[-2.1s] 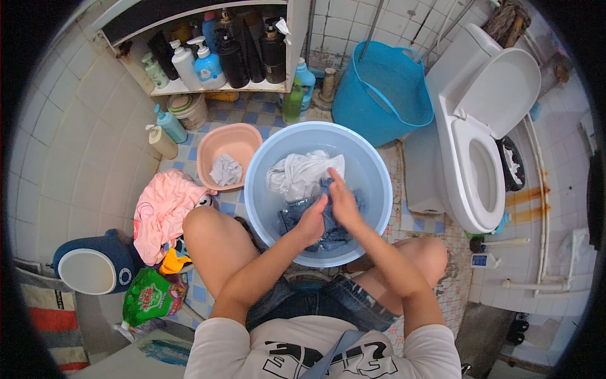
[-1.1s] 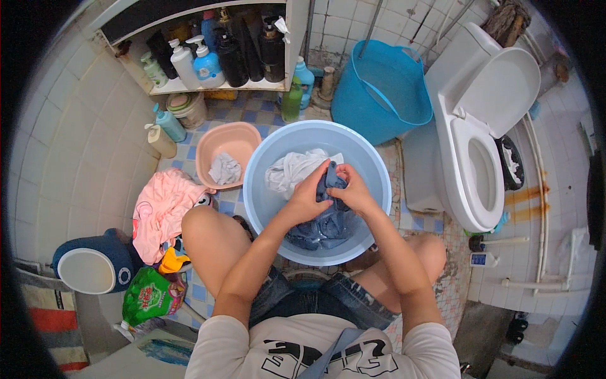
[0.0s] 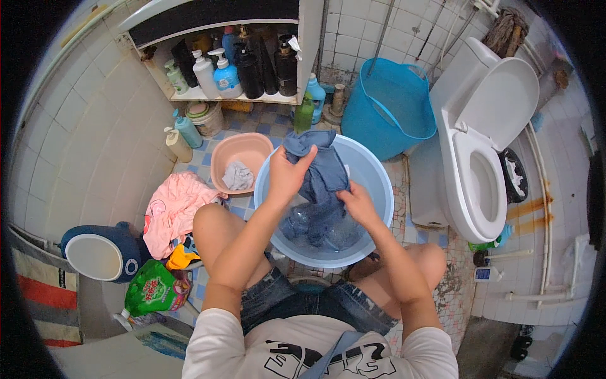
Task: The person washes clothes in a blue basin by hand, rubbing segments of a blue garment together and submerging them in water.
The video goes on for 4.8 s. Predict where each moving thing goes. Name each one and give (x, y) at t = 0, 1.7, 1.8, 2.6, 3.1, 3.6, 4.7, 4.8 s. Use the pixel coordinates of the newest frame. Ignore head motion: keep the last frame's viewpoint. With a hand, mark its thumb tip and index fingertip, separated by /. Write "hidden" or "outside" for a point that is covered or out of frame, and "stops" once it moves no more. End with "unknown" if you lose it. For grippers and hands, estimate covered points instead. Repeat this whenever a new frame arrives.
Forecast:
blue garment: (320, 188) (318, 205) (319, 205) (317, 210) (328, 210) (330, 214) stops
left hand: (317, 149)/(311, 146) (300, 183)/(310, 180) (301, 186)/(310, 183) (302, 185)/(305, 180) (311, 185)/(311, 186) (328, 196)/(338, 198) (306, 184)/(318, 190) (309, 186)/(322, 191)
right hand: (339, 194)/(337, 188) (336, 198)/(333, 193) (335, 204)/(331, 200) (347, 213)/(344, 204) (360, 179)/(358, 175) (336, 187)/(338, 179) (311, 217)/(312, 194) (314, 212)/(316, 191)

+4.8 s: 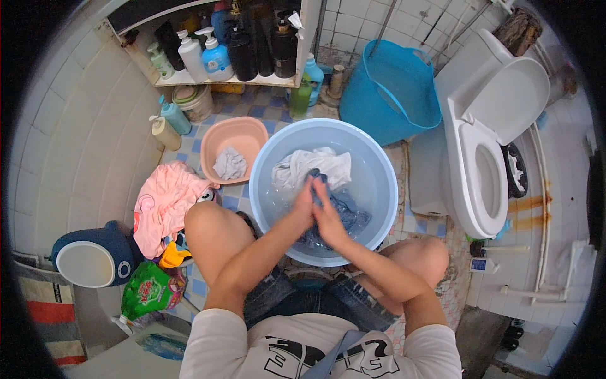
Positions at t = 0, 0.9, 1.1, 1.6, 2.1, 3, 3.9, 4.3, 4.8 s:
blue garment: (334, 210) (333, 200) (321, 218) (340, 213) (326, 218) (334, 215) (335, 202) (332, 211) (332, 216)
left hand: (310, 177)/(323, 182) (311, 165)/(317, 165) (319, 179)/(327, 182) (315, 183)/(326, 182) (318, 181)/(328, 179) (315, 182)/(329, 184) (322, 173)/(327, 172) (331, 187)/(339, 187) (320, 178)/(332, 182)
right hand: (316, 207)/(318, 183) (361, 173)/(354, 169) (330, 198)/(323, 179) (323, 207)/(318, 185) (327, 204)/(326, 179) (324, 203)/(322, 181) (353, 175)/(353, 173) (341, 187)/(342, 169) (325, 197)/(328, 179)

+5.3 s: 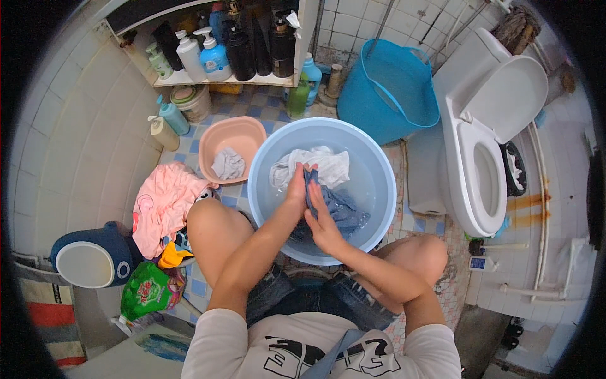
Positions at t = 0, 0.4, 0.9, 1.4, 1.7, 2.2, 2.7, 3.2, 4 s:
blue garment: (330, 210) (332, 213) (336, 215) (332, 212) (335, 203) (318, 204) (330, 209) stops
left hand: (304, 166)/(319, 168) (307, 169)/(323, 169) (313, 168)/(329, 168) (320, 180)/(338, 179) (334, 180)/(332, 177) (313, 168)/(319, 166) (310, 175)/(317, 174) (312, 178)/(318, 177) (295, 171)/(310, 173)
right hand: (312, 206)/(317, 182) (317, 199)/(319, 177) (319, 209)/(326, 185) (334, 189)/(333, 175) (365, 166)/(354, 167) (329, 184)/(335, 171) (314, 201)/(321, 182) (323, 202)/(326, 184) (312, 205)/(313, 189)

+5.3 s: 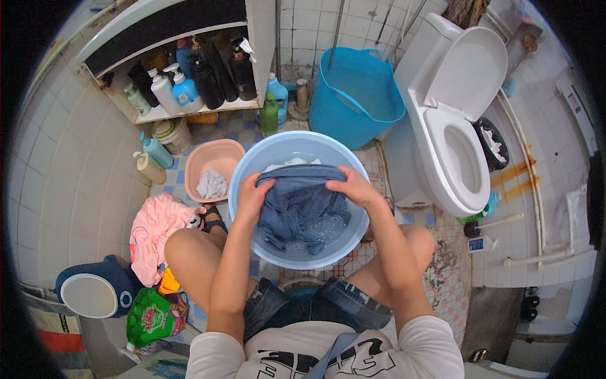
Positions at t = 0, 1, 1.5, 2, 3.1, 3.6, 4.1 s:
blue garment: (301, 204) (309, 214) (310, 217) (311, 217) (310, 223) stops
left hand: (275, 180)/(278, 177) (279, 180)/(286, 178) (283, 186)/(288, 180) (284, 186)/(281, 175) (303, 203)/(303, 185) (307, 209)/(307, 187) (308, 210)/(311, 189)
right hand: (325, 184)/(321, 178) (285, 211)/(285, 189) (288, 212)/(288, 191) (288, 213)/(285, 194) (305, 194)/(304, 178) (311, 193)/(309, 177) (314, 193)/(311, 177)

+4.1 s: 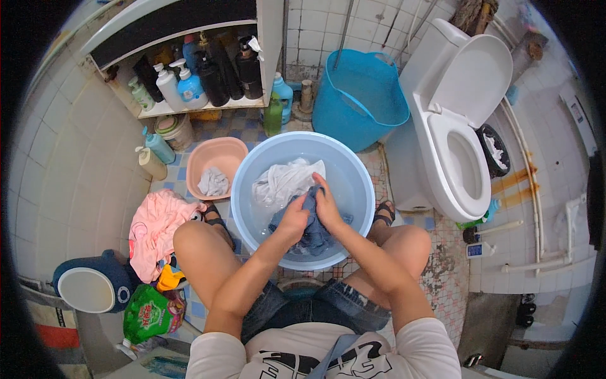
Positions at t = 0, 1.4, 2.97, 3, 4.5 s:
blue garment: (313, 224) (312, 227) (306, 215) (305, 215) (298, 215)
left hand: (307, 212)/(310, 190) (306, 201)/(310, 190) (297, 201)/(288, 194) (294, 201)/(285, 193) (278, 197)/(275, 195)
right hand: (314, 194)/(311, 178) (310, 188)/(310, 176) (324, 189)/(326, 186) (324, 192)/(326, 187) (325, 206)/(325, 198)

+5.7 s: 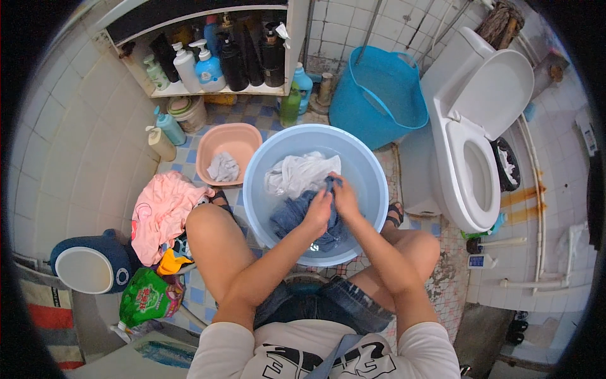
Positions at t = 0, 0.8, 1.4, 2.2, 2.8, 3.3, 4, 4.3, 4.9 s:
blue garment: (309, 215) (308, 218) (324, 205) (319, 198) (322, 204) (312, 204) (307, 213) stops
left hand: (328, 192)/(326, 184) (320, 184)/(322, 171) (315, 180)/(321, 180) (301, 167)/(292, 180) (316, 192)/(311, 186) (307, 173)/(306, 167) (325, 188)/(332, 185) (311, 182)/(318, 180) (319, 188)/(327, 187)
right hand: (333, 186)/(332, 173) (323, 185)/(322, 170) (347, 166)/(341, 162) (355, 177)/(352, 168) (354, 180)/(354, 167) (320, 181)/(322, 172) (326, 185)/(326, 174) (315, 196)/(319, 180) (328, 182)/(327, 175)

